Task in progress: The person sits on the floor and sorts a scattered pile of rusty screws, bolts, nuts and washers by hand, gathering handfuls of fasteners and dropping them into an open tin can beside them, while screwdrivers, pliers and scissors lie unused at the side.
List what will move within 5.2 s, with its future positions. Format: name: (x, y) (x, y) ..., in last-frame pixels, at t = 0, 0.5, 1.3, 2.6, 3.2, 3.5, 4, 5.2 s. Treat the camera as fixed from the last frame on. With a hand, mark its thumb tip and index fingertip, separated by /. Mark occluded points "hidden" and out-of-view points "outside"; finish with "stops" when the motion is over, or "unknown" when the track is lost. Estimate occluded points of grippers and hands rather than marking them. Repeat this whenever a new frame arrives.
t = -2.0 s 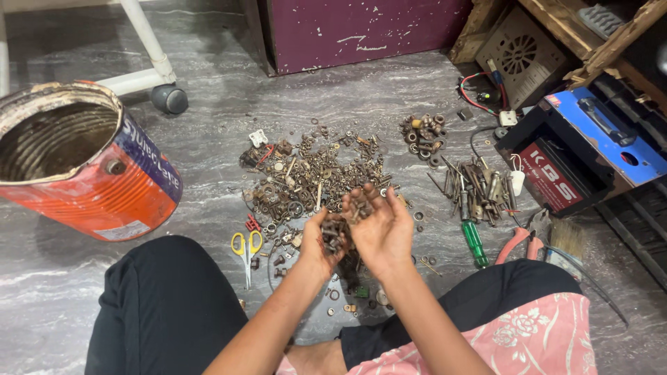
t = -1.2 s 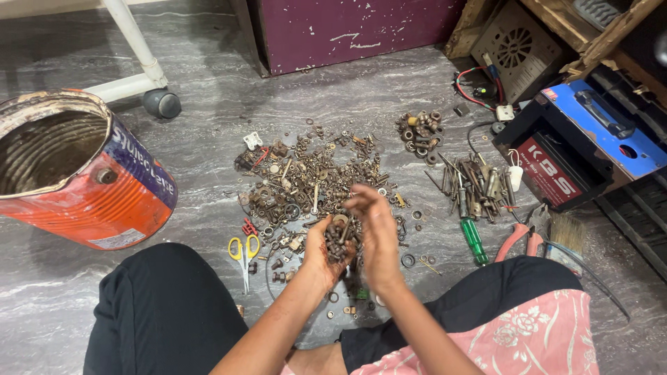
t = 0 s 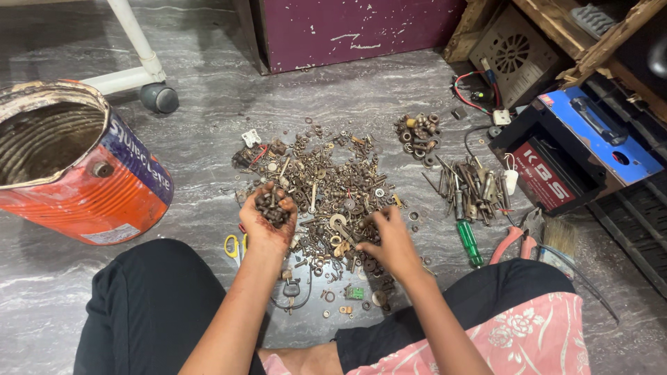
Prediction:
large handful of rusty bolts and nuts: (272, 206) (242, 200) (235, 198) (205, 181) (213, 182) (213, 184) (214, 185) (209, 189)
small handful of rusty fasteners: hidden (397, 230) (367, 230) hidden hidden (315, 204) (294, 170) hidden
left hand: (259, 190)/(270, 185) (227, 186)/(237, 178) (218, 185)/(229, 176) (186, 166)/(197, 160) (194, 168)/(205, 161) (198, 170)/(207, 162) (199, 170)/(210, 163) (195, 173)/(204, 166)
right hand: (358, 248)/(367, 224) (383, 238)/(383, 223) (358, 240)/(356, 212) (319, 227)/(293, 217) (282, 219)/(279, 205) (302, 209)/(302, 200) (278, 174)/(283, 168) (290, 166)/(286, 157)

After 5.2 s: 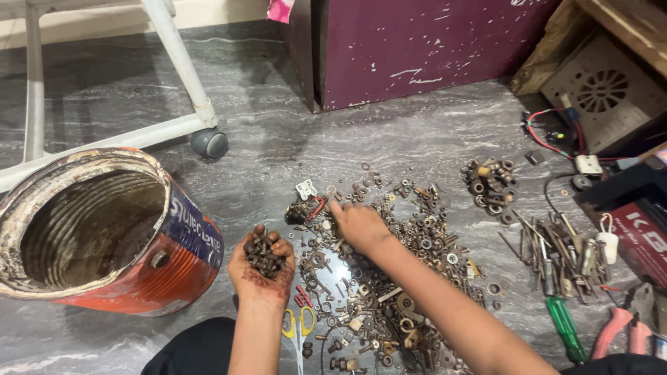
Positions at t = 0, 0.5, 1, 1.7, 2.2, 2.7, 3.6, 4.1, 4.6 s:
large handful of rusty bolts and nuts: (264, 255) (264, 254) (264, 252) (277, 264) (285, 262) (298, 257) stops
small handful of rusty fasteners: hidden hidden (435, 291) (455, 292) hidden hidden hidden hidden hidden
left hand: (249, 235)/(260, 230) (249, 236)/(260, 229) (251, 234)/(263, 229) (265, 245)/(277, 240) (272, 244)/(285, 240) (286, 239)/(299, 237) (281, 243)/(294, 238) stops
right hand: (345, 218)/(340, 207) (359, 237)/(366, 222) (437, 275)/(426, 280) (469, 279)/(456, 280) (442, 239)/(451, 238) (432, 242)/(442, 238) (432, 275)/(425, 269) (403, 271)/(413, 259) (413, 277)/(420, 275)

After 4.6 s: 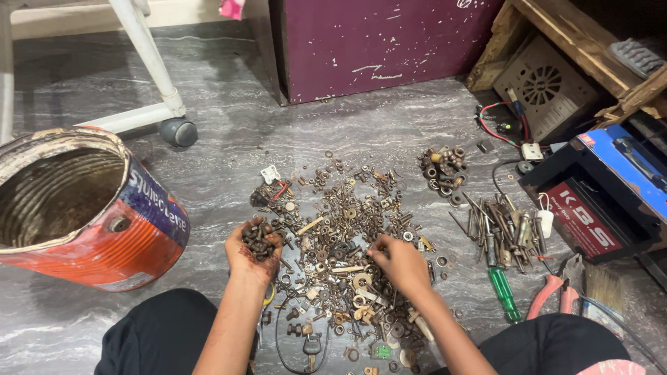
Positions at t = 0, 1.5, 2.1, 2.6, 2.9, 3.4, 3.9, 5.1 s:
large handful of rusty bolts and nuts: (258, 240) (257, 235) (259, 238) (258, 238) (259, 238) (260, 237) (260, 238) (298, 279)
small handful of rusty fasteners: hidden (422, 270) (377, 250) (379, 256) (380, 260) (382, 266) hidden (393, 267)
left hand: (245, 222)/(258, 219) (244, 219)/(256, 215) (245, 220)/(258, 216) (245, 222)/(258, 217) (246, 222)/(260, 218) (246, 223)/(261, 217) (246, 222)/(260, 217) (284, 259)/(293, 254)
right hand: (369, 253)/(376, 251) (420, 246)/(412, 256) (361, 255)/(365, 244) (377, 267)/(375, 258) (372, 270)/(371, 263) (390, 239)/(388, 261) (342, 276)/(352, 271) (406, 248)/(387, 245)

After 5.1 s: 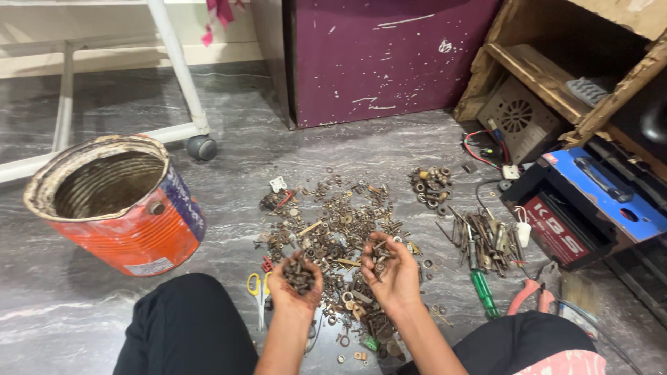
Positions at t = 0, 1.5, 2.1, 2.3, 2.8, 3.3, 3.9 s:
large handful of rusty bolts and nuts: (298, 275) (320, 274) stops
left hand: (286, 257)/(294, 252) (306, 258)/(317, 253) (304, 259)/(316, 254) (304, 260)/(317, 254) (303, 260)/(316, 255) (303, 260)/(316, 255) (299, 258)/(311, 253)
right hand: (391, 240)/(375, 238) (418, 231)/(399, 249) (420, 232)/(398, 253) (409, 238)/(394, 248) (411, 265)/(399, 261) (407, 250)/(399, 252) (361, 264)/(378, 252)

